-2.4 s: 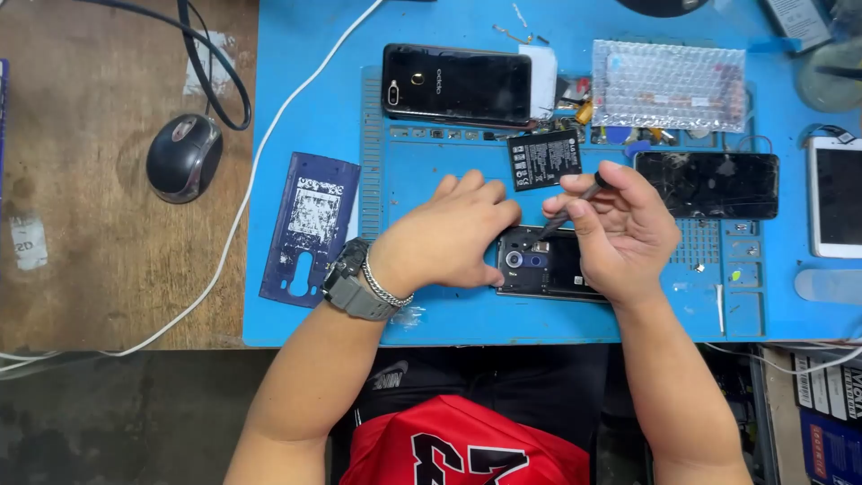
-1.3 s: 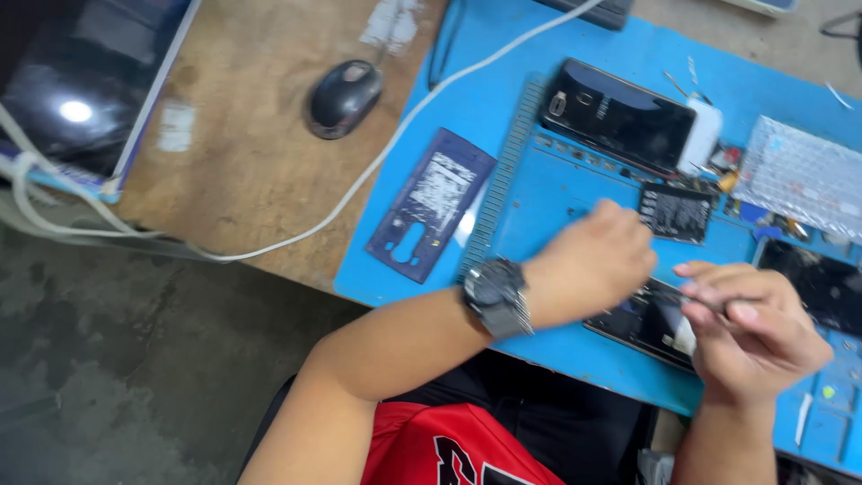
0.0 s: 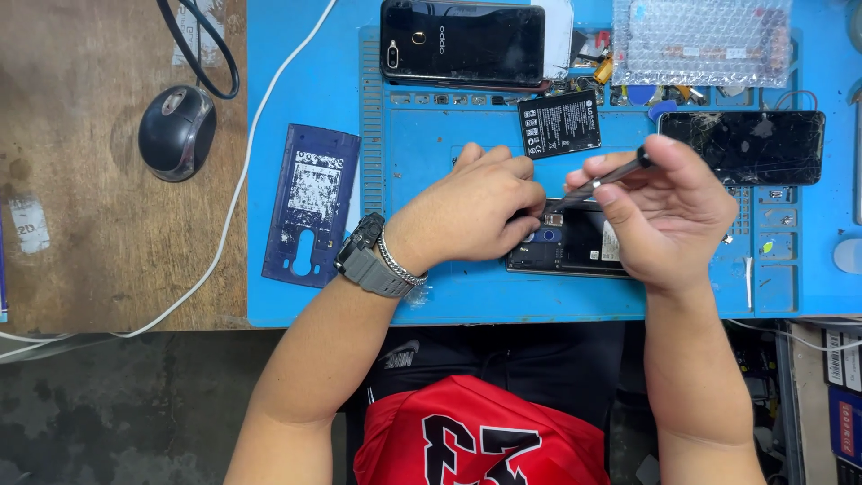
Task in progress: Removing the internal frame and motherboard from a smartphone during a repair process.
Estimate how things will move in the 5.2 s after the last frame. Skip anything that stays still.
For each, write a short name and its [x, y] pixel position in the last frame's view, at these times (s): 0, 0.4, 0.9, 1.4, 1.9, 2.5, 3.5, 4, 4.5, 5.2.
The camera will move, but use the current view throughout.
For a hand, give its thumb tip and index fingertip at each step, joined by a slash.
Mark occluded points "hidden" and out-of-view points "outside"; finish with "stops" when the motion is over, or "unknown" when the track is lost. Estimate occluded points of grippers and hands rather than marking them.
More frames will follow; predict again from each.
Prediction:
precision screwdriver: [599, 181] [602, 147] [569, 153] [572, 158] [573, 157] [571, 162] [557, 172] [559, 178] [561, 182] [525, 149]
left hand: [536, 225]/[520, 227] [453, 160]/[457, 172] [442, 175]/[442, 191] [437, 186]/[454, 205] [509, 208]/[526, 194] [511, 209]/[521, 203] [510, 212]/[518, 200] [514, 210]/[522, 200] [518, 211]/[521, 203] [522, 203]/[517, 200]
right hand: [603, 192]/[649, 140] [605, 150]/[659, 80] [571, 155]/[608, 97] [575, 156]/[616, 102] [569, 158]/[611, 110] [565, 161]/[607, 113] [538, 182]/[571, 135] [563, 175]/[584, 144] [566, 178]/[584, 152] [532, 182]/[533, 178]

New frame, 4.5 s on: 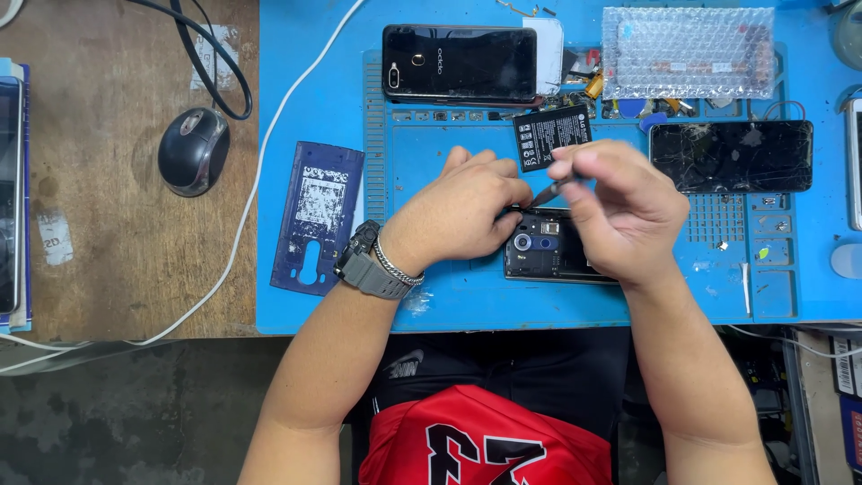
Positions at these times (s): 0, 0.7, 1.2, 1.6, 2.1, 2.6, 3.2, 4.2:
precision screwdriver: [555, 190] [522, 160] [536, 170] [592, 144] [560, 157] [554, 165] [543, 192] [536, 197]
opened black smartphone with exposed internal frame: [574, 247] [576, 251] [572, 249] [570, 247] [570, 247] [570, 247] [565, 250] [555, 253]
left hand: [517, 219]/[520, 212] [521, 212]/[517, 208] [521, 210]/[517, 214] [496, 182]/[492, 185] [453, 179]/[439, 197] [490, 187]/[478, 211] [522, 213]/[535, 192] [527, 211]/[525, 165]
right hand: [560, 186]/[575, 162] [529, 191]/[530, 186] [558, 195]/[551, 178] [563, 174]/[573, 159] [535, 185]/[614, 92] [530, 189]/[584, 123] [551, 192]/[571, 172] [552, 206]/[539, 184]

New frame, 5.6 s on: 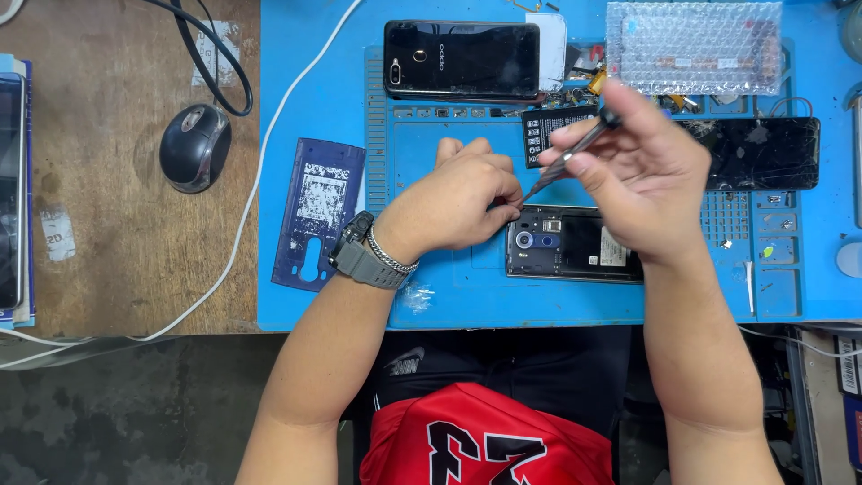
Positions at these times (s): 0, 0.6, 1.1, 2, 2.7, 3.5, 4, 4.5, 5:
precision screwdriver: [566, 159] [567, 201] [557, 236] [603, 242] [585, 213] [581, 214] [576, 217] [584, 219] [585, 215]
opened black smartphone with exposed internal frame: [576, 242] [582, 242] [582, 242] [599, 249] [585, 230] [575, 242] [578, 244] [582, 242] [582, 237]
left hand: [518, 214]/[504, 222] [454, 176]/[454, 192] [459, 183]/[467, 193] [545, 310]/[558, 225] [524, 264]/[531, 207] [539, 246]/[536, 210] [587, 240]/[576, 222] [585, 229]/[593, 222] [589, 230]/[594, 207]
right hand: [572, 161]/[606, 85] [565, 205]/[557, 162] [558, 271]/[555, 236] [619, 253]/[624, 240] [571, 232]/[587, 201] [571, 230]/[586, 197] [605, 227]/[580, 211] [603, 220]/[583, 203] [607, 220]/[587, 201]

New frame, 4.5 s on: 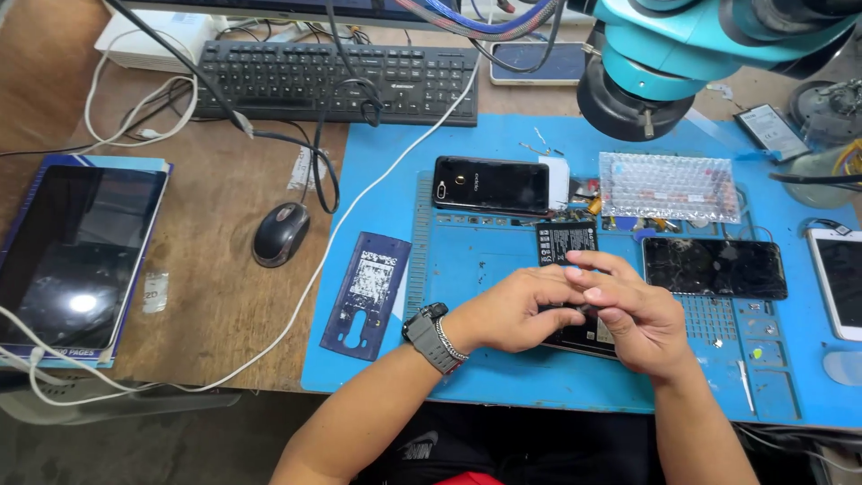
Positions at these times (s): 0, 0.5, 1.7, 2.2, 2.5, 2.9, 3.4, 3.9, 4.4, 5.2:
precision screwdriver: [586, 309] [587, 305] [591, 301] [586, 301] [611, 285] [567, 292] [556, 302] [536, 317] [536, 324] [540, 318]
left hand: [588, 318]/[594, 312] [591, 319]/[594, 300] [576, 319]/[579, 297] [554, 327]/[554, 319] [553, 318]/[550, 320] [468, 274]/[465, 272] [470, 275]/[470, 278] [502, 281]/[504, 281] [530, 349]/[547, 339] [534, 333]/[539, 324]
right hand: [602, 311]/[584, 296] [604, 310]/[588, 294] [581, 322]/[599, 299] [584, 309]/[597, 275] [620, 292]/[651, 248] [565, 303]/[587, 254] [555, 311]/[574, 266] [538, 338]/[540, 309] [547, 325]/[533, 315] [551, 324]/[539, 313]

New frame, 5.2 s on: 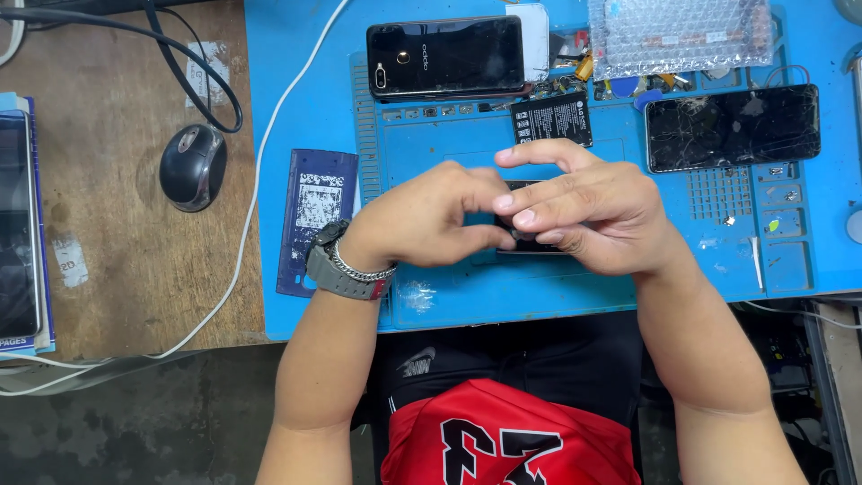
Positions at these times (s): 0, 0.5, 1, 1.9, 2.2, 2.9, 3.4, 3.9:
precision screwdriver: [520, 232] [515, 223] [518, 229] [570, 203] [564, 205] [557, 233] [561, 242] [560, 239]
left hand: [515, 248]/[520, 236] [521, 250]/[509, 226] [521, 249]/[534, 233] [499, 235]/[480, 252] [497, 237]/[482, 247] [436, 174]/[466, 166] [495, 206]/[508, 193] [541, 259]/[551, 241]
right hand: [534, 237]/[518, 226] [535, 237]/[518, 221] [537, 235]/[523, 223] [581, 204]/[582, 157] [569, 207]/[565, 169] [564, 242]/[568, 221] [576, 250]/[566, 245] [562, 272]/[570, 242]

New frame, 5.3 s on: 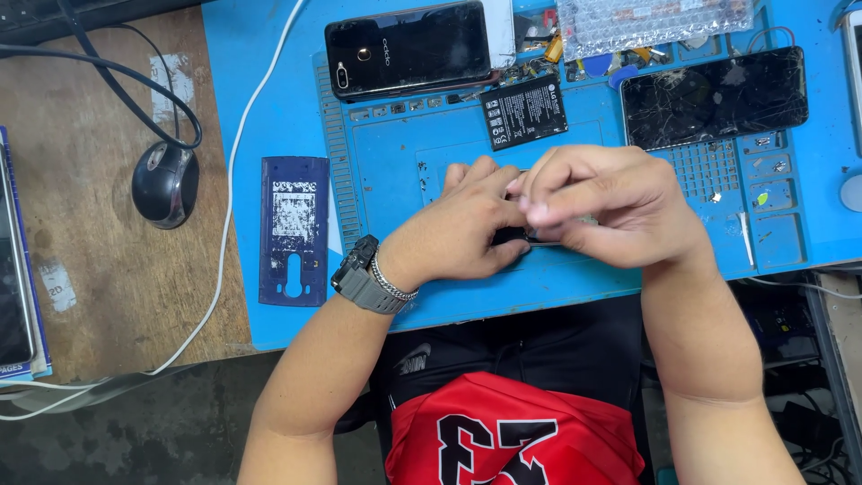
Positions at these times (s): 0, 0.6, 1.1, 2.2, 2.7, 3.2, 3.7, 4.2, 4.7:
precision screwdriver: [532, 226] [602, 137] [593, 112] [585, 117] [713, 131] hidden hidden hidden hidden
left hand: [524, 249]/[538, 232] [524, 231]/[524, 245] [402, 152]/[417, 161] [438, 162]/[447, 163] [519, 252]/[531, 172] [495, 254]/[490, 174] [494, 254]/[483, 181] [513, 254]/[500, 181] [512, 254]/[502, 180]
right hand: [538, 232]/[532, 220] [616, 128]/[653, 50] [610, 88]/[646, 16] [597, 93]/[635, 28] [712, 95]/[745, 50] [640, 193]/[659, 166] [612, 199]/[642, 166] [626, 191]/[638, 175] [616, 180]/[635, 179]

